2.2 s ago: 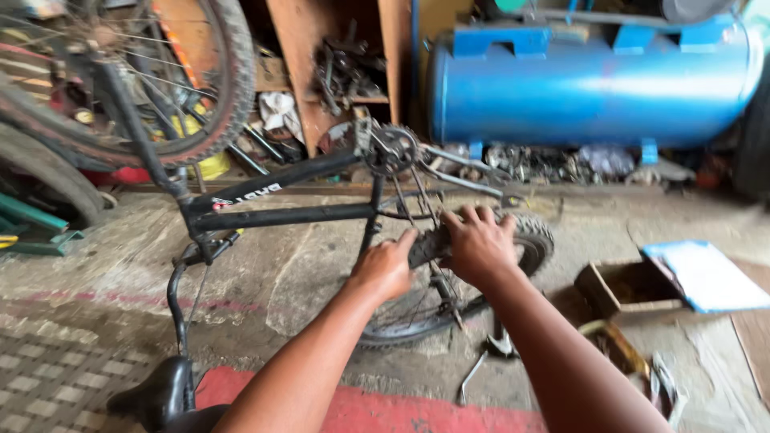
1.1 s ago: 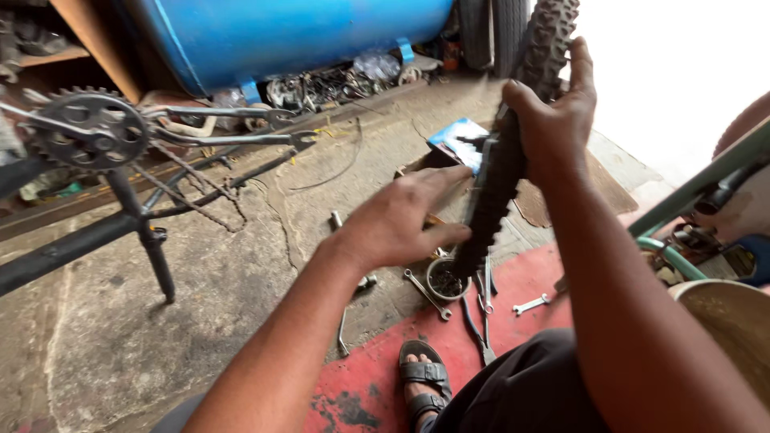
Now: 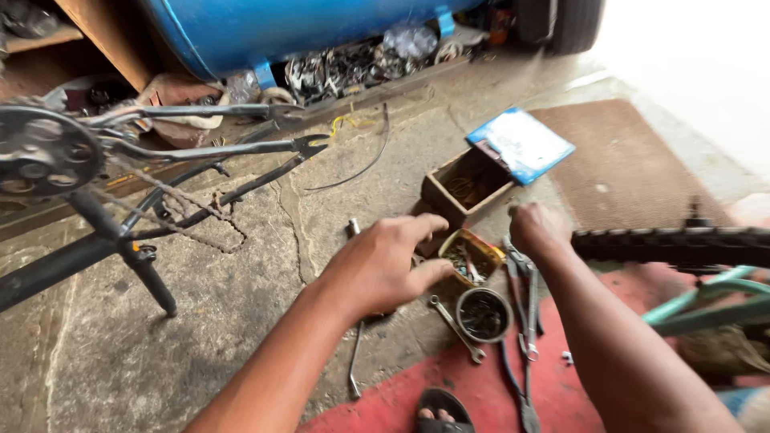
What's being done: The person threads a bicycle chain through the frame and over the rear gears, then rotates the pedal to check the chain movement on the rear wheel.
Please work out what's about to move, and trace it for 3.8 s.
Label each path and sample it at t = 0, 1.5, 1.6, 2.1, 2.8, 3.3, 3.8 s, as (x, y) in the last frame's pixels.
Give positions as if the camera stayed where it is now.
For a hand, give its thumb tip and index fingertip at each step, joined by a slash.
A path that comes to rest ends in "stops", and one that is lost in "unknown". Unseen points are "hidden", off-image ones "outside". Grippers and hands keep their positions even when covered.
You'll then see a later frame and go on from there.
black bicycle frame with front wheel: (84, 216) (84, 216) (84, 216) (84, 216) (84, 216) (84, 216) (179, 148)
wooden box with blue lid: (487, 174) (487, 174) (487, 174) (487, 174) (487, 174) (487, 174) (473, 161)
yellow plastic container of small tools: (470, 256) (427, 185) (440, 167) (446, 155) (188, 316) stops
thin metal socket wrench: (356, 358) (356, 358) (356, 358) hidden hidden (461, 161) hidden
left hand: (449, 267)/(442, 223) (389, 234)/(386, 223) (390, 244)/(385, 229) (372, 261)/(367, 251) (313, 204)/(302, 196) (294, 161)/(278, 143) (286, 149)/(276, 151)
right hand: (518, 219)/(512, 218) (431, 216)/(442, 192) (440, 190)/(453, 177) (443, 156)/(470, 152) (358, 315)/(369, 316) (464, 167)/(465, 173) (438, 169)/(454, 162)

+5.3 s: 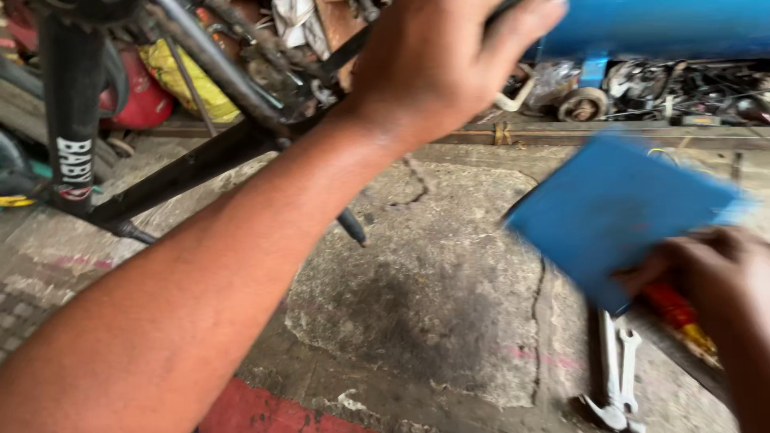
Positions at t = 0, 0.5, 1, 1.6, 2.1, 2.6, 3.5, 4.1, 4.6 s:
loose bicycle wheel with knobby tire: outside outside outside outside outside outside outside (741, 347) (760, 345)
black bicycle frame with front wheel: (205, 120) (206, 145) (208, 170) (593, 137) (569, 111) (557, 97) (275, 167) (276, 161) (269, 164)
wooden box with blue lid: (644, 253) (414, 295) (405, 307) stops
steel claw hammer: (609, 373) (609, 373) (595, 343) outside outside stops
double open-ended wrench: (629, 370) (629, 370) (604, 368) (746, 401) outside stops
right hand: (664, 250)/(671, 249) (416, 265)/(417, 251) (579, 319)/(578, 309) outside outside unknown

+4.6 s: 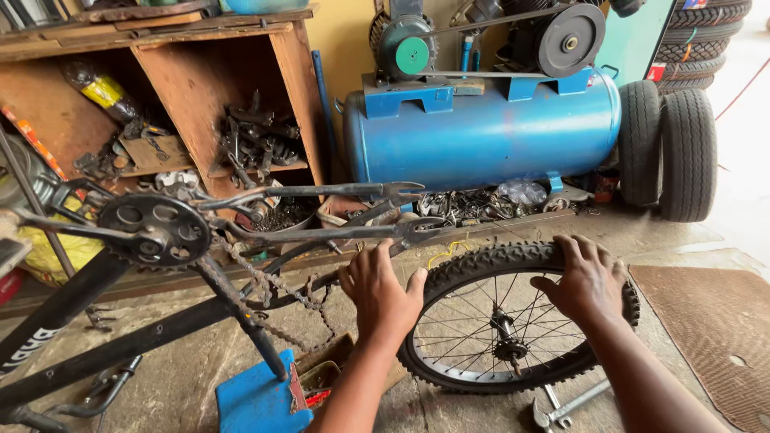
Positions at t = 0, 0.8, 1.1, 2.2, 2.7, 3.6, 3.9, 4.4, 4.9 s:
loose bicycle wheel with knobby tire: (511, 319) (531, 317) (527, 322) (370, 425) stops
rusty bicycle chain: (283, 301) (283, 301) (283, 301) (285, 302) (276, 294) (233, 317) (245, 306) (289, 294) (278, 306)
left hand: (419, 266)/(387, 242) (475, 290)/(450, 259) (399, 256)/(369, 242) (254, 252)/(263, 251) (223, 266)/(213, 272) (263, 276)/(278, 285) (251, 267)/(240, 283) (302, 276)/(299, 276) (283, 285)/(274, 280)
right hand: (532, 281)/(561, 233) (534, 277)/(583, 234) (525, 279)/(545, 236) (332, 310)/(347, 296) (342, 301)/(351, 299) (239, 245)/(234, 220) (270, 235)/(275, 218) (347, 297)/(357, 292) (328, 325)/(324, 340)

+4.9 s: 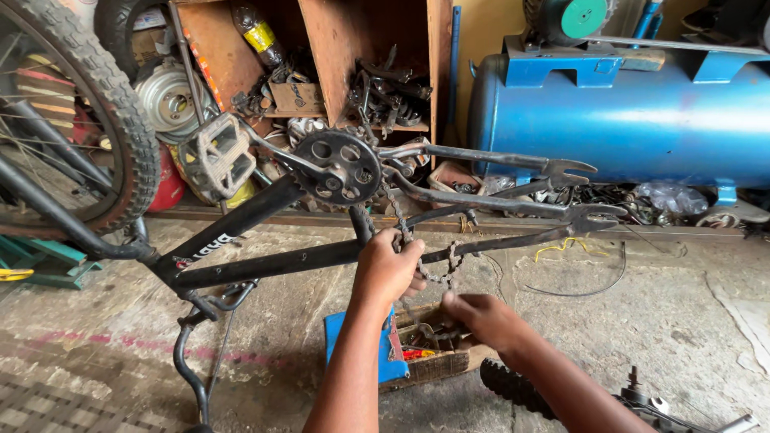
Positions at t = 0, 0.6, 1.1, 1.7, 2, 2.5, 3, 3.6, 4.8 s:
rusty bicycle chain: (433, 265) (417, 258) (422, 268) (415, 257) (428, 269) (428, 268) (414, 259) (458, 236) (421, 272)
left hand: (418, 244)/(405, 238) (407, 244)/(392, 231) (405, 235)/(400, 237) (412, 258)/(385, 258) (400, 249)/(378, 246) (391, 229)/(386, 236) (359, 224)/(356, 227) (406, 233)/(415, 237) (393, 223)/(410, 240)
right hand: (449, 293)/(439, 306) (446, 274)/(456, 258) (436, 180)/(438, 198) (432, 209)/(449, 246) (428, 187)/(437, 223) (429, 181)/(429, 207) (430, 186)/(438, 223) (532, 192)/(536, 187) (453, 339)/(455, 306)

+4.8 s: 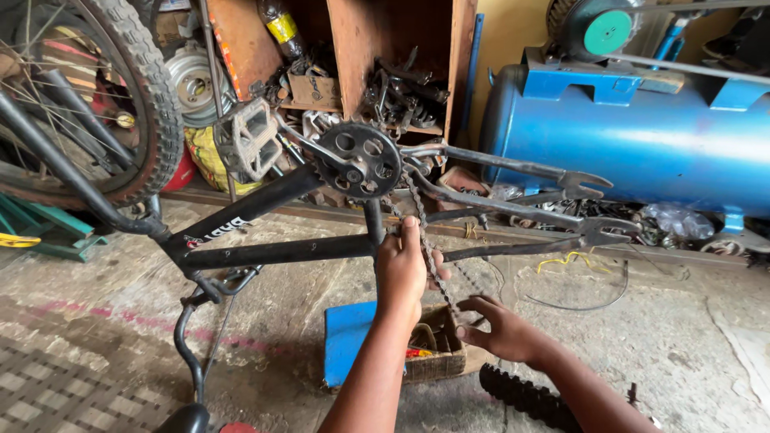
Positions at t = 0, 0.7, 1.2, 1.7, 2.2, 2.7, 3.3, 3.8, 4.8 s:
rusty bicycle chain: (436, 267) (496, 231) (520, 217) (546, 152) (488, 100) (476, 52) (463, 111) (465, 91) (428, 142)
left hand: (411, 218)/(425, 236) (445, 200)/(463, 209) (455, 197)/(465, 203) (464, 206)/(471, 223) (470, 209)/(449, 196) (422, 147)/(424, 117) (475, 24)/(464, 24) (476, 3)/(453, 13) (453, 59)/(439, 72)
right hand: (456, 336)/(460, 305) (597, 291)/(579, 266) (624, 257)/(615, 250) (659, 117)/(655, 80) outside outside outside (506, 164)/(506, 159) (497, 25)/(503, 29)

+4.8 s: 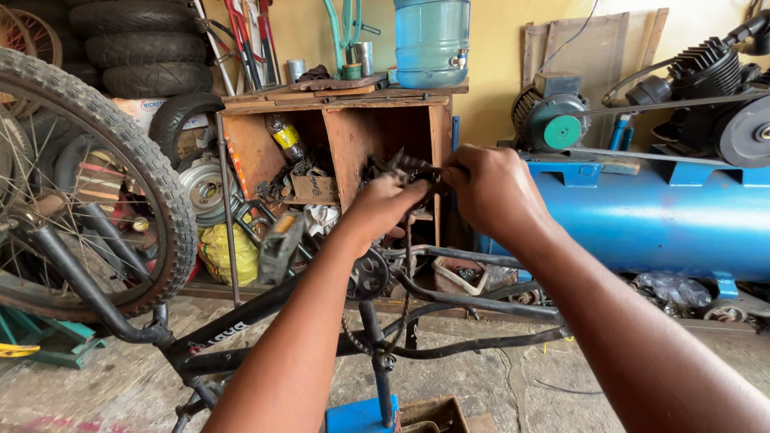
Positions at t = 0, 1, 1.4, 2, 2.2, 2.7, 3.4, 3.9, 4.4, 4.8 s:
rusty bicycle chain: (407, 253) (390, 309) (375, 255) (429, 245) (444, 239) (471, 267) (419, 279) (398, 286) (398, 283) (426, 307)
left hand: (422, 186)/(414, 191) (270, 233)/(270, 235) (256, 236)/(255, 232) (306, 217)/(318, 225) (322, 248)/(324, 243) (401, 294)/(402, 296) (581, 338)/(529, 271) (556, 342)/(541, 306) (552, 339)/(536, 305) (610, 382)/(570, 334)
right hand: (449, 169)/(454, 170) (388, 241)/(388, 230) (427, 189)/(434, 181) (501, 192)/(506, 178) (517, 196)/(523, 184) (555, 245)/(560, 234) outside outside/(712, 413) (706, 382)/(734, 382) (690, 371)/(757, 390)

